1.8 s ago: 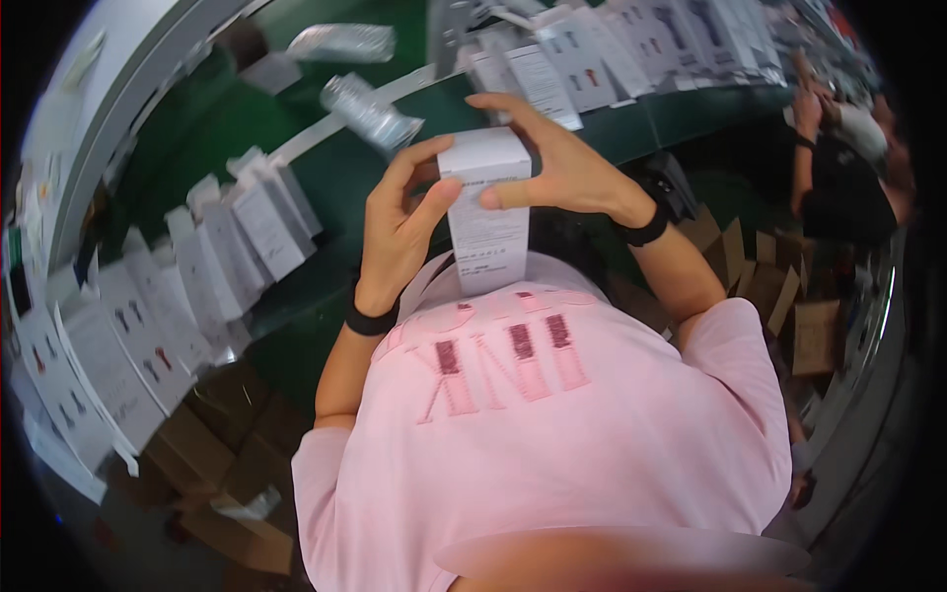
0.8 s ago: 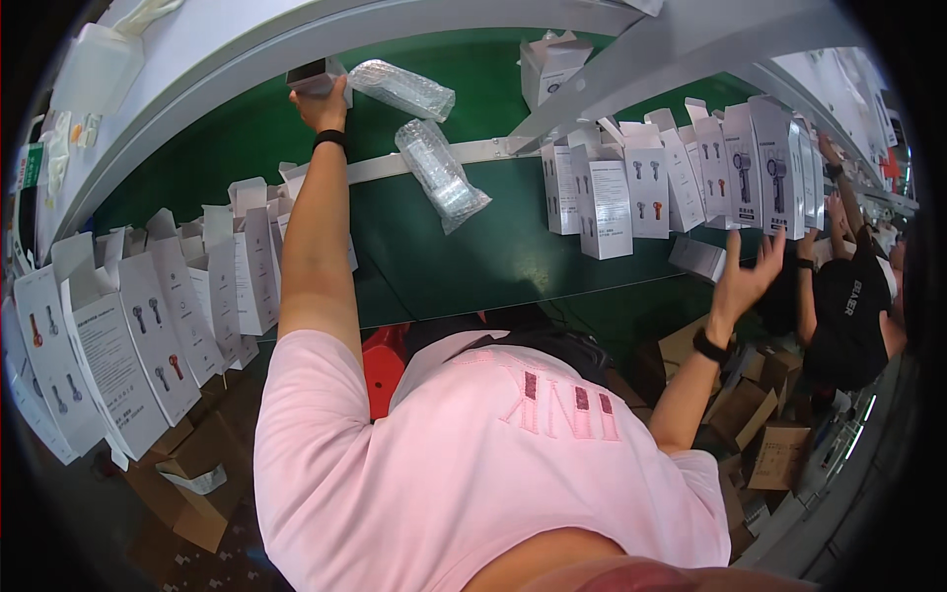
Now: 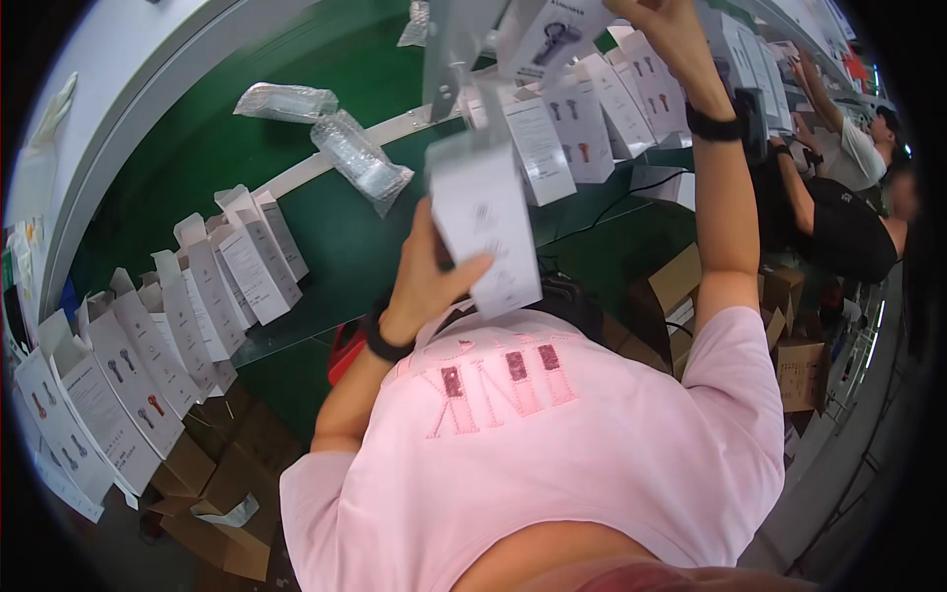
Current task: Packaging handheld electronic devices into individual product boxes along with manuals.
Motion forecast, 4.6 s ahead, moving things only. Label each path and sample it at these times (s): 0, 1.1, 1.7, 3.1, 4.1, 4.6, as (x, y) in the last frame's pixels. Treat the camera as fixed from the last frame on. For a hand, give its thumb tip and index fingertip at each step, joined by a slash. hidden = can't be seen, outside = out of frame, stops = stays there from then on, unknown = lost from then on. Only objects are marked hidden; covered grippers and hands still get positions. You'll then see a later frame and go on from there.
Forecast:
white handheld fan box: (482, 222) (256, 269) stops
bubble-wrapped handheld fan: (286, 102) (285, 96) (267, 97) (341, 295) (368, 370) (359, 321)
bubble-wrapped handheld fan: (417, 24) (417, 24) (365, 45) (370, 266) (302, 301) (319, 322)
left hand: (485, 250)/(457, 199) (277, 101)/(257, 78) (289, 76)/(272, 65) (383, 246)/(407, 208) (375, 224)/(387, 187) (389, 252)/(399, 217)
right hand: outside outside (440, 41)/(446, 25) (435, 207)/(441, 117) (352, 350)/(324, 343) (347, 226)/(314, 177)

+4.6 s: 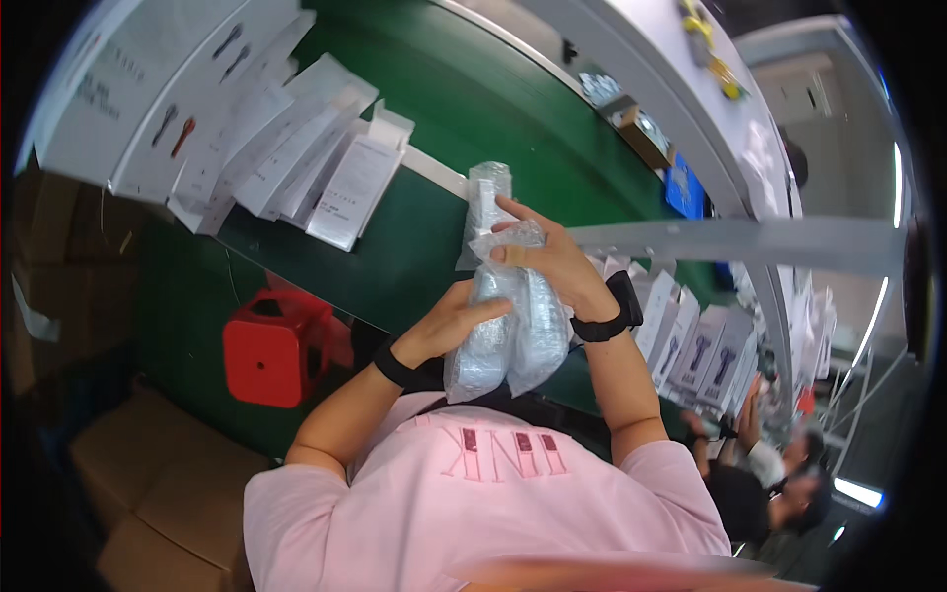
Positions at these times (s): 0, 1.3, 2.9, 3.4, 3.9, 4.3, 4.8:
white handheld fan box: hidden hidden (641, 312) (641, 312) (652, 306) (557, 352) (471, 353)
bubble-wrapped handheld fan: (482, 334) (517, 36) hidden hidden hidden hidden hidden
bubble-wrapped handheld fan: (537, 314) (550, 33) hidden hidden hidden hidden hidden
left hand: (506, 305)/(521, 289) (470, 332)/(457, 270) unknown
right hand: (501, 257)/(501, 198) (553, 43)/(548, 36) unknown

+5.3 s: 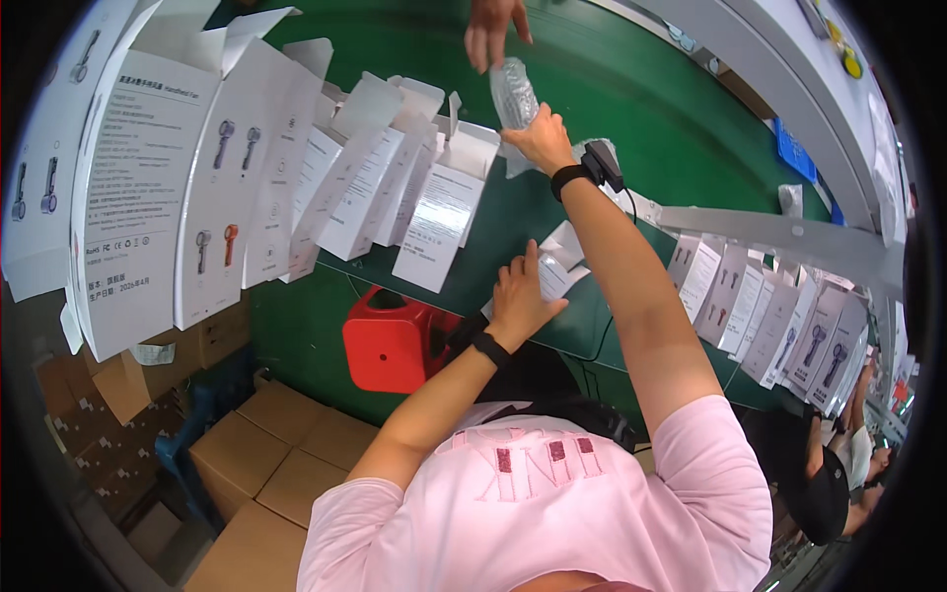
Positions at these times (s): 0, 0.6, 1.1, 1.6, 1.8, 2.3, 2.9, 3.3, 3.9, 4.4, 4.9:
white handheld fan box: (545, 275) (556, 296) (575, 331) (515, 292) (512, 304) (507, 296) (524, 337) (629, 422) (531, 357) (543, 308) (602, 378)
bubble-wrapped handheld fan: (515, 101) (710, 333) (737, 394) (674, 367) (688, 359) (699, 373) (713, 335) (784, 356) (756, 394) (733, 391) (683, 353)
left hand: (559, 307)/(524, 242) (599, 333)/(582, 251) (630, 394)/(634, 321) (536, 257)/(509, 242) (513, 259)/(508, 269) (532, 276)/(575, 312) (548, 288)/(586, 312) (589, 437)/(641, 301) (511, 362)/(525, 294) (533, 280)/(536, 243) (601, 316)/(619, 299)
right hand: (506, 126)/(539, 114) (772, 353)/(806, 293) (783, 472)/(826, 308) (725, 330)/(712, 302) (750, 322)/(736, 297) (754, 336)/(742, 317) (779, 303)/(770, 281) (848, 344)/(840, 303) (814, 374)/(811, 351) (786, 374)/(780, 345) (701, 313)/(678, 296)

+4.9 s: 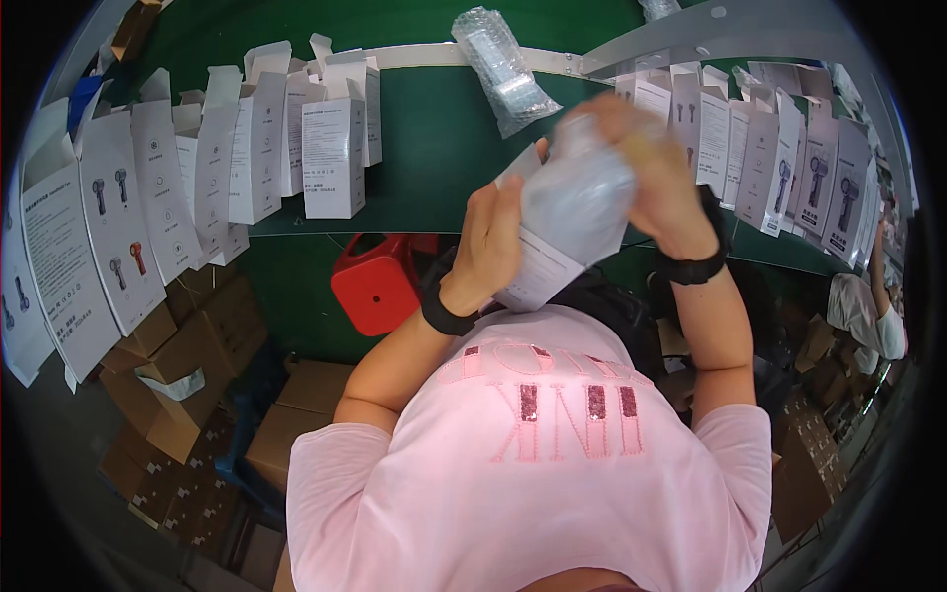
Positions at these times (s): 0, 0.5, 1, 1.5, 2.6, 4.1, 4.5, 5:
white handheld fan box: (536, 255) (444, 229) (502, 230) (566, 298) (578, 267) (751, 262) stops
bubble-wrapped handheld fan: (577, 192) (443, 222) (505, 175) hidden hidden hidden hidden hidden
small clear accessory bag: (568, 147) (563, 146) (650, 100) hidden hidden hidden hidden hidden
bubble-wrapped handheld fan: hidden hidden outside outside outside outside (768, 280) (643, 345)
left hand: (503, 185)/(532, 161) (391, 208)/(417, 174) (425, 164)/(480, 137) (542, 197)/(568, 176) (589, 256)/(576, 177) outside (609, 263)/(613, 178) (597, 280)/(596, 225)
right hand: (610, 141)/(577, 132) (573, 163)/(562, 140) (636, 109)/(633, 107) (598, 303)/(572, 306) (627, 258)/(604, 225) (755, 299)/(772, 289) (677, 345)/(721, 315) (608, 310)/(606, 282)

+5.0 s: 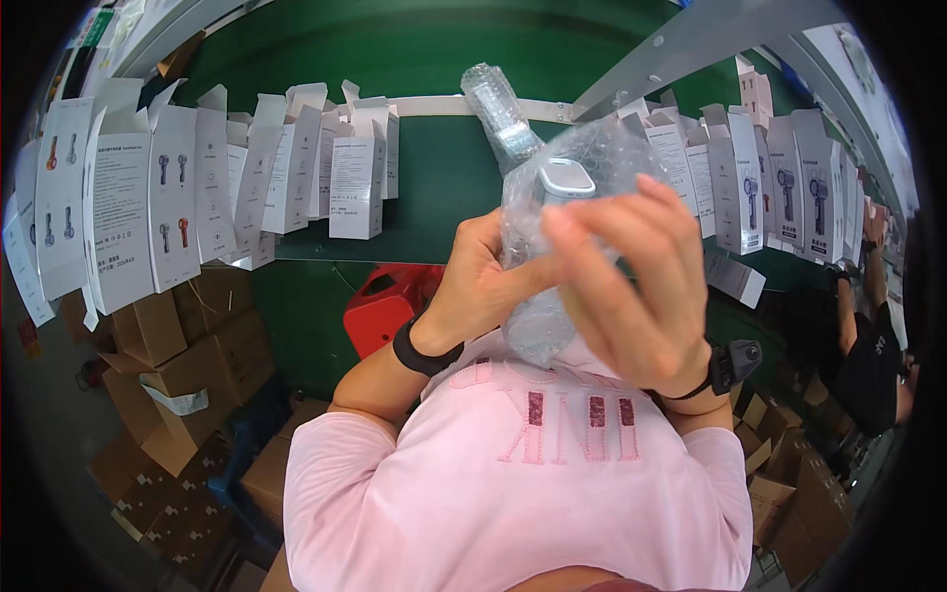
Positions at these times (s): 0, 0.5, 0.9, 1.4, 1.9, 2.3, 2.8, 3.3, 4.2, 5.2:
bubble-wrapped handheld fan: (570, 229) (567, 255) (728, 270) (712, 308) (710, 309) (674, 296) (683, 208) (678, 217) (467, 272) hidden
white handheld fan box: hidden hidden hidden (630, 39) (493, 103) (511, 224) (534, 274) (556, 293) (497, 304) (546, 297)
small clear accessory bag: hidden hidden hidden hidden hidden hidden (529, 189) (529, 189) (529, 189) (514, 241)
left hand: (568, 256)/(567, 217) (590, 297)/(607, 257) (575, 85)/(549, 59) (628, 56)/outside (480, 62)/(468, 79) (540, 172)/(533, 191) (544, 248)/(545, 244) (560, 214)/(571, 211) (425, 254)/(461, 238) (489, 203)/(550, 209)
right hand: (574, 270)/(558, 225) (608, 292)/(552, 204) (720, 241)/(694, 218) (684, 317)/(675, 281) (711, 288)/(697, 268) (700, 234)/(681, 227) (743, 159)/(730, 147) (772, 181)/(744, 137) (508, 271)/(501, 259) (574, 249)/(553, 237)

